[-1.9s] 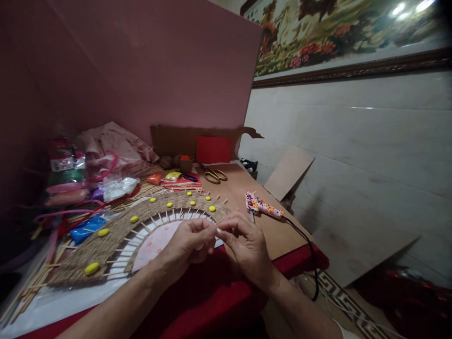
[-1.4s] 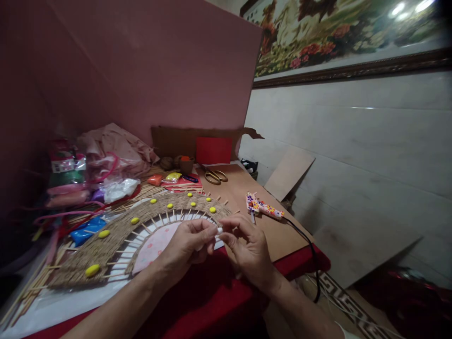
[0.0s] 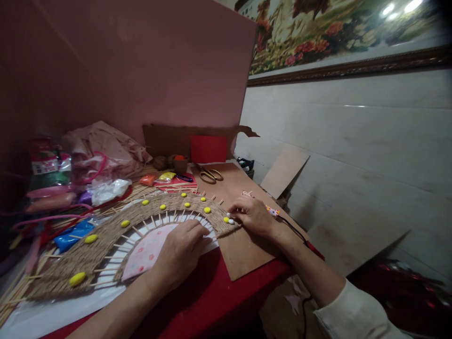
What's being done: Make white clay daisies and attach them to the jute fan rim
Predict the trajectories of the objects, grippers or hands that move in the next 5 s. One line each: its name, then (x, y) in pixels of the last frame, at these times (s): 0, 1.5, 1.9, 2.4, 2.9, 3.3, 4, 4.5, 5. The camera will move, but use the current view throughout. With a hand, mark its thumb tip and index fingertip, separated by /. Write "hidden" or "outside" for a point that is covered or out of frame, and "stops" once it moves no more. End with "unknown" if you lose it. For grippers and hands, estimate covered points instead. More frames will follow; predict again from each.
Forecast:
right hand: (233, 214)/(230, 216) (234, 216)/(229, 218) (237, 218)/(229, 219) (240, 219)/(226, 219) (243, 218)/(230, 218) (242, 216)/(230, 216) (238, 216)/(226, 217) (232, 214)/(229, 215) (238, 214)/(230, 215)

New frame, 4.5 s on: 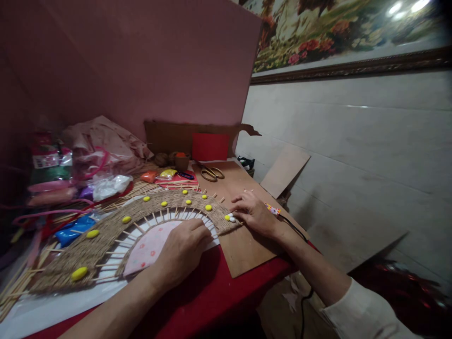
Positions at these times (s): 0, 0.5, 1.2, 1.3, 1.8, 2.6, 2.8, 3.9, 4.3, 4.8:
white clay lump: hidden hidden hidden hidden hidden hidden hidden (197, 224) (183, 205) (190, 212)
left hand: (208, 233)/(208, 244) (207, 234)/(208, 244) (205, 235)/(213, 235) (201, 234)/(215, 228) (198, 230)/(211, 224) (200, 223)/(206, 215) (202, 223)/(208, 217) (200, 229)/(205, 217) (190, 205)/(190, 202) (192, 209)/(190, 206)
right hand: (233, 213)/(230, 213) (239, 212)/(231, 213) (245, 214)/(235, 215) (244, 215)/(235, 215) (231, 215)/(231, 216) (241, 216)/(232, 219) (242, 215)/(231, 217) (256, 209)/(237, 198) (198, 194)/(190, 191) (193, 213)/(191, 210)

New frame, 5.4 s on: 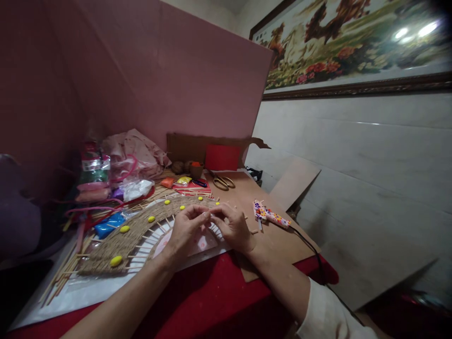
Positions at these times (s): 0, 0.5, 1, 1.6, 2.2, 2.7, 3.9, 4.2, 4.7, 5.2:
white clay lump: (210, 216) (204, 214) (203, 214) (200, 216) (214, 212) hidden hidden hidden (211, 212) (207, 212)
left hand: (213, 211)/(209, 213) (213, 214)/(207, 212) (213, 215)/(207, 213) (210, 219)/(206, 212) (215, 213)/(213, 212) (213, 216)/(214, 217) (212, 207)/(207, 225) (215, 209)/(208, 226) (212, 208)/(207, 219) (212, 207)/(212, 207)
right hand: (211, 217)/(209, 215) (211, 218)/(208, 217) (212, 218)/(210, 219) (210, 222)/(207, 223) (217, 207)/(217, 210) (215, 208)/(215, 215) (209, 216)/(212, 212) (211, 216)/(211, 214) (215, 212)/(212, 206) (218, 213)/(214, 210)

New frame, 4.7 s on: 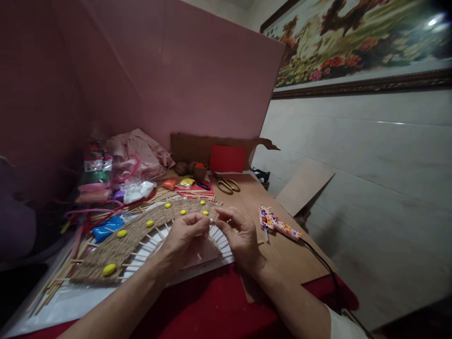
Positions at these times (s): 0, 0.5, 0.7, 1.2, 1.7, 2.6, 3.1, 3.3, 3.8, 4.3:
white clay lump: (212, 221) (207, 220) (212, 219) (222, 215) (251, 202) hidden hidden hidden hidden hidden
small white clay petal: hidden hidden hidden (205, 214) (209, 214) (231, 214) (241, 214) (241, 211) hidden hidden
left hand: (212, 217)/(207, 228) (213, 216)/(213, 215) (210, 212)/(207, 218) (210, 209)/(213, 218) (215, 216)/(213, 220) (244, 211)/(241, 213) (245, 213)/(244, 212) (244, 214)/(242, 211) (244, 220)/(242, 221) (238, 225)/(241, 227)
right hand: (217, 221)/(213, 215) (220, 222)/(215, 219) (209, 232)/(213, 232) (220, 214)/(220, 213) (255, 194)/(248, 196) (260, 200)/(252, 205) stops

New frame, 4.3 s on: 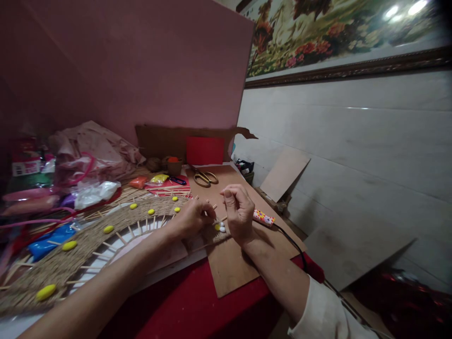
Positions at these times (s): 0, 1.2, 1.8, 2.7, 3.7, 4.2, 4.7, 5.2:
left hand: (211, 220)/(215, 221) (212, 220)/(217, 223) (209, 215)/(219, 217) (206, 219)/(219, 224) (203, 221)/(215, 226) (209, 223)/(219, 229) (208, 225)/(214, 231) (213, 223)/(218, 226)

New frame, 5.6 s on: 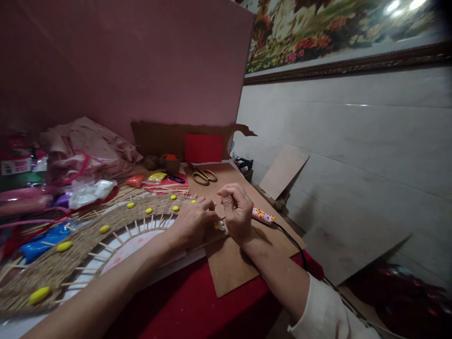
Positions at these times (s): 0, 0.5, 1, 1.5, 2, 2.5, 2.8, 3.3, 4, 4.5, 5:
white clay lump: hidden hidden hidden (221, 197) (212, 198) (211, 193) (210, 198) (210, 200) (226, 190) (208, 198) (218, 199)
left hand: (214, 221)/(217, 225) (206, 219)/(214, 225) (205, 218)/(216, 224) (202, 210)/(215, 209) (212, 197)/(210, 202) (212, 199)/(211, 203) (214, 197)/(208, 200) (210, 198)/(207, 200) (202, 194)/(201, 192) (206, 200)/(205, 197) (208, 200)/(204, 196)
right hand: (225, 192)/(219, 197) (225, 192)/(219, 197) (225, 192)/(219, 197) (226, 189)/(217, 193) (209, 201)/(209, 197) (209, 196)/(212, 192) (208, 201)/(209, 196) (207, 203)/(205, 198) (221, 190)/(221, 189) (213, 193)/(217, 191) (217, 189)/(214, 192)

